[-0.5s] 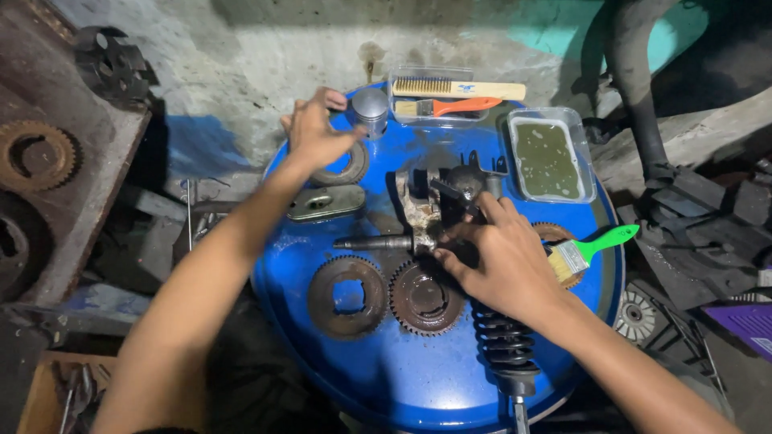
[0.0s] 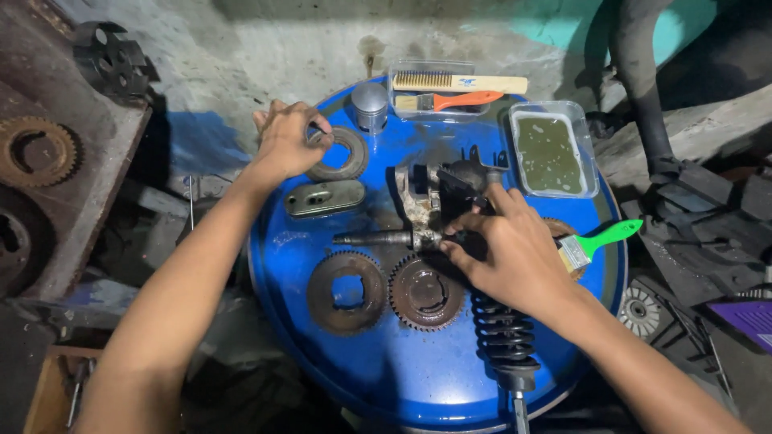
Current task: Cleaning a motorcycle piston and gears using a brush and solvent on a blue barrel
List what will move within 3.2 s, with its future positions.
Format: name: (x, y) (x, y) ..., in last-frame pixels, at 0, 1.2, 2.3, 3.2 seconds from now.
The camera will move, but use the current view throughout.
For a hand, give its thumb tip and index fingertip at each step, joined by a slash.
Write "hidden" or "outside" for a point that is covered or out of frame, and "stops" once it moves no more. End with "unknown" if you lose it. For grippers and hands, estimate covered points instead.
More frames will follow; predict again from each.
oval metal cover plate: (324, 198) (324, 198) (323, 175) (330, 192)
left hand: (328, 140)/(325, 133) (323, 162)/(316, 137) (340, 144)/(328, 155) (349, 200)/(350, 185)
right hand: (451, 251)/(455, 235) (481, 235)/(478, 215) (474, 240)/(476, 221) (477, 239)/(478, 224)

